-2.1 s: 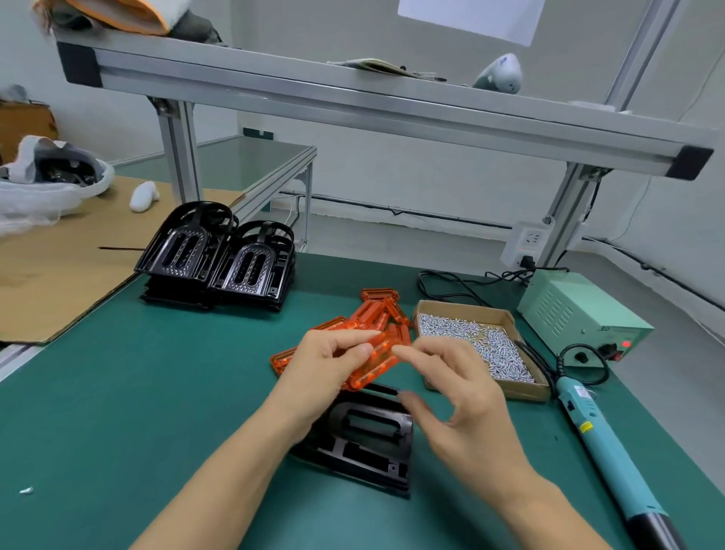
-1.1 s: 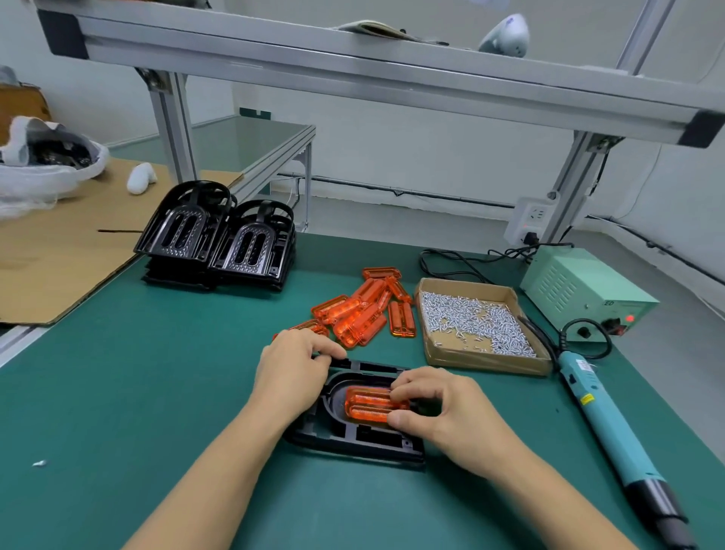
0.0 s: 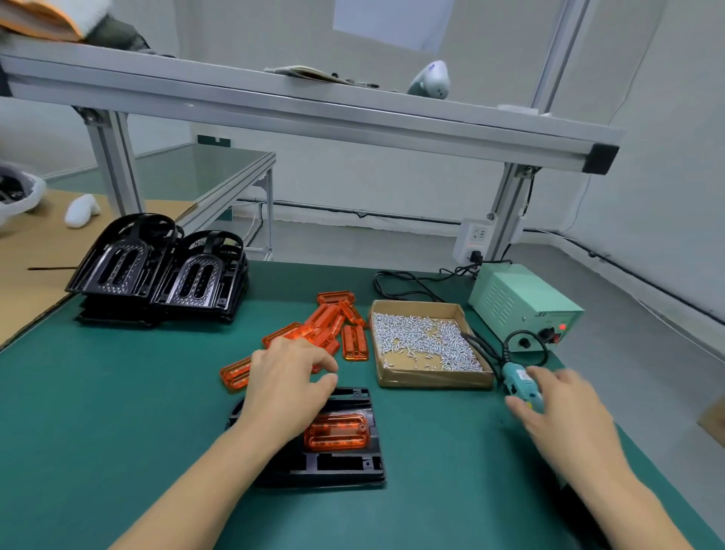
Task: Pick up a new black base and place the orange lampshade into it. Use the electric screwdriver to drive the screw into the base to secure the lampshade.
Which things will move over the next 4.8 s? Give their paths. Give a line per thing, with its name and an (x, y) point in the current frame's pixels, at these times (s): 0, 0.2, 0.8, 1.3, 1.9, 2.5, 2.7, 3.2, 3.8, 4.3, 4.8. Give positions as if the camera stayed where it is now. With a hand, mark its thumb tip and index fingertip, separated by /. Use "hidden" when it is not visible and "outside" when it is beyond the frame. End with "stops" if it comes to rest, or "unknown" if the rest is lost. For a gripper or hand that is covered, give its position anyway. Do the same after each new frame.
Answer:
teal electric screwdriver: (542, 425) (550, 438) (566, 425) (603, 341) (539, 310) (520, 315) (514, 318) (505, 315) (412, 312) (390, 316) (386, 313)
small silver screw: hidden hidden hidden (407, 348) (367, 392) (365, 394) (362, 394) (357, 389) (358, 427) stops
left hand: (337, 365)/(340, 366) (375, 343)/(383, 348) (386, 342)/(390, 345) (408, 351)/(410, 352) (366, 406)/(373, 389) (365, 404)/(370, 389) (364, 402)/(368, 386) (359, 397)/(363, 367) (325, 424)/(372, 416) (330, 424)/(371, 418) (333, 423)/(372, 419)
right hand: (508, 397)/(526, 369) (511, 419)/(541, 390) (537, 410)/(549, 421) (567, 324)/(574, 311) (497, 276)/(514, 270) (480, 286)/(498, 275) (474, 291)/(492, 279) (463, 288)/(480, 280) (381, 312)/(394, 295) (366, 314)/(377, 299) (358, 319)/(373, 300)

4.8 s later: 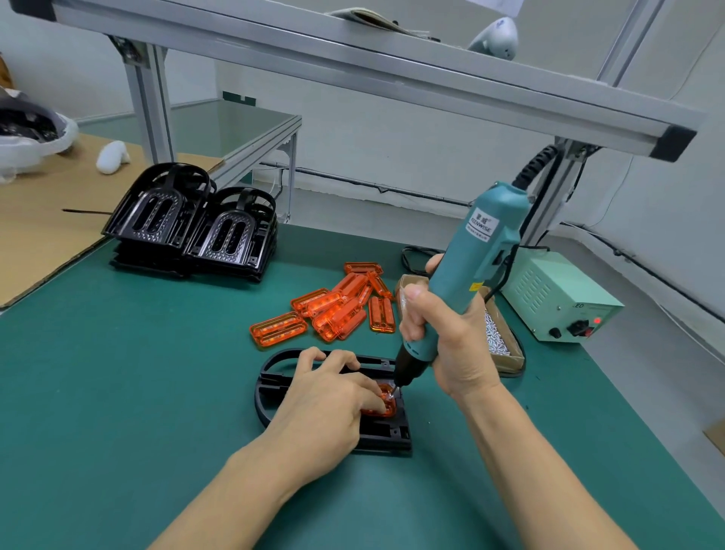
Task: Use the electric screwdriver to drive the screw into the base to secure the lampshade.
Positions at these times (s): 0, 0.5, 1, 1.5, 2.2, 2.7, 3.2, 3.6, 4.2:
black plastic base: (340, 405) (339, 405) (339, 404) (354, 409) stops
teal electric screwdriver: (459, 280) (438, 280) (539, 198) (644, 305) (629, 311) (644, 317) (607, 293) (581, 285) (579, 286)
small silver screw: hidden hidden hidden hidden hidden (446, 307) (391, 350) stops
left hand: (362, 390)/(399, 390) (356, 391)/(397, 394) (356, 390)/(394, 395) (419, 322)/(432, 323) (416, 316)/(417, 314) (444, 305)/(445, 312) (400, 365)/(383, 343) (390, 361)/(370, 342) (394, 362)/(372, 347)
right hand: (405, 287)/(421, 271) (386, 304)/(393, 280) (460, 228)/(469, 197) (571, 279)/(602, 272) (552, 294)/(581, 284) (564, 295)/(592, 286) (560, 267)/(588, 253) (532, 263)/(560, 244) (526, 264)/(553, 246)

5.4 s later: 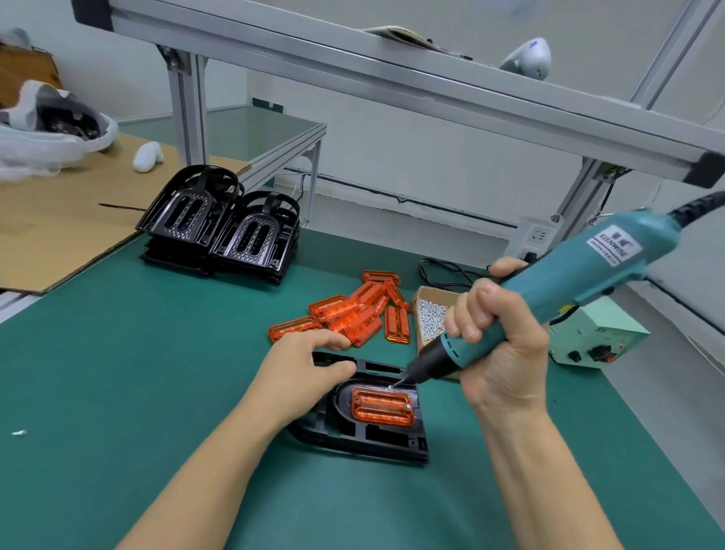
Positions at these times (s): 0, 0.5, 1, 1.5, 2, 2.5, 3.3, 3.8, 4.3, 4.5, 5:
teal electric screwdriver: (542, 293) (451, 285) (409, 275) (389, 270) (398, 276) (394, 281) (591, 244) outside (666, 446) (647, 446) (603, 456)
small silver screw: (392, 387) (360, 392) (354, 392) (355, 392) (357, 394) (355, 397) hidden hidden hidden hidden hidden
left hand: (353, 363)/(356, 342) (345, 378)/(347, 344) (348, 374)/(348, 341) (346, 375)/(346, 342) (347, 376)/(346, 343) (344, 375)/(349, 344) stops
right hand: (473, 293)/(493, 274) (395, 291)/(406, 273) (359, 293)/(368, 275) (343, 295)/(346, 273) (352, 298)/(361, 271) (343, 309)/(353, 290) (510, 244)/(535, 229) (710, 317)/outside (618, 391)/(635, 411) (599, 405)/(627, 430) (566, 418)/(602, 440)

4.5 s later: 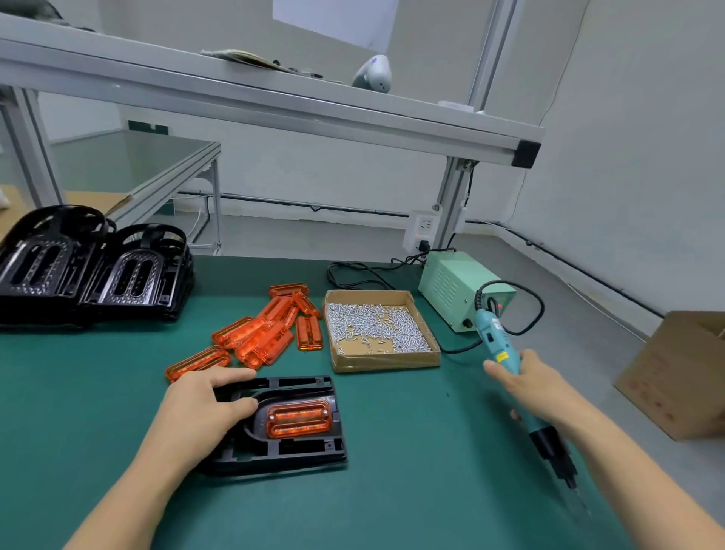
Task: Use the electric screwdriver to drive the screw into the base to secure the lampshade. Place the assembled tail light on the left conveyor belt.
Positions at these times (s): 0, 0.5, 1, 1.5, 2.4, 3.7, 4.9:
black plastic base: (275, 425) (275, 425) (276, 425) (275, 426) (271, 427) outside hidden
orange lampshade: (299, 420) (299, 420) (299, 420) (299, 420) (299, 420) outside outside
teal electric screwdriver: (519, 383) (493, 402) (482, 397) (476, 399) (476, 399) hidden hidden
left hand: (255, 401)/(260, 371) (254, 402)/(259, 371) (255, 402)/(258, 371) (254, 400)/(259, 370) (255, 396)/(255, 363) outside unknown
right hand: (484, 360)/(509, 374) (465, 378)/(494, 389) (444, 374)/(489, 392) (439, 339)/(478, 346) (292, 494)/(285, 360) outside/(40, 337) outside

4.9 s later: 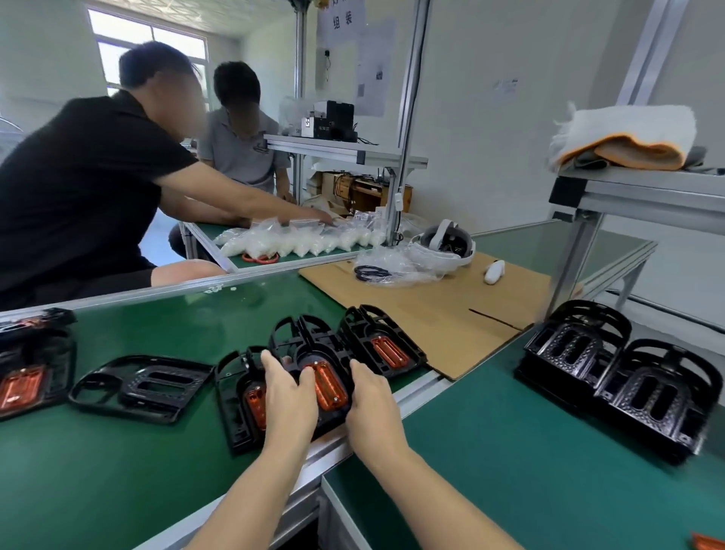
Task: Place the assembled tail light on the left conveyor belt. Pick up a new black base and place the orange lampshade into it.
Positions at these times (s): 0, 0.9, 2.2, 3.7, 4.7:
black plastic base: (315, 372) (321, 353) (316, 355) hidden hidden
orange lampshade: (325, 384) (330, 363) (323, 361) hidden hidden
black plastic base: (659, 397) (659, 397) (659, 397) (663, 392) outside
left hand: (304, 363)/(258, 343) (303, 363)/(272, 326) (369, 361)/(357, 321) (633, 451)/(642, 396) outside
right hand: (366, 403)/(348, 380) (360, 381)/(347, 355) (408, 390)/(415, 358) (701, 426)/(701, 444) outside

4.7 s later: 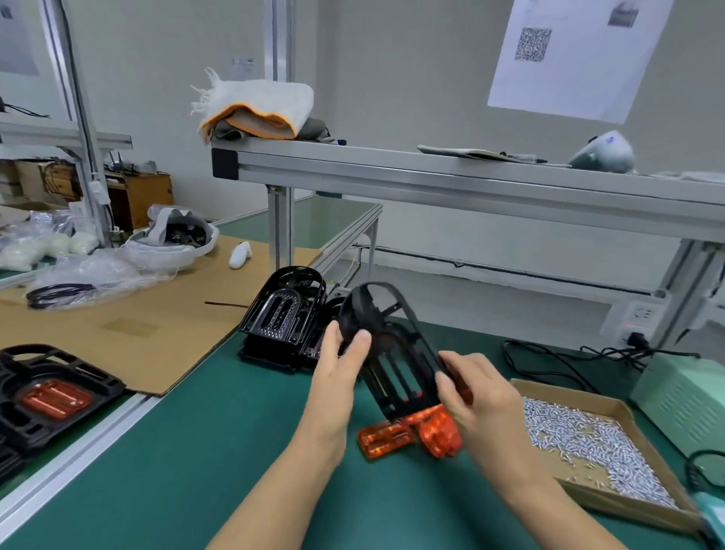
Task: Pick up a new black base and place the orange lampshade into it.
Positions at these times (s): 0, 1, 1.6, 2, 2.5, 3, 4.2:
black plastic base: (394, 352) (449, 542) (458, 549) outside stops
orange lampshade: hidden (460, 438) (439, 421) (497, 435) (537, 481) (507, 474) (491, 539)
left hand: (371, 331)/(350, 313) (416, 492)/(410, 452) (419, 493)/(407, 466) (466, 462)/(462, 418) (525, 506)/(525, 432) (504, 498)/(492, 440) (498, 549)/(484, 501)
right hand: (440, 370)/(436, 357) outside (428, 431)/(443, 400) (536, 444)/(471, 397) (596, 506)/(504, 424) (521, 470)/(509, 458) (512, 521)/(527, 537)

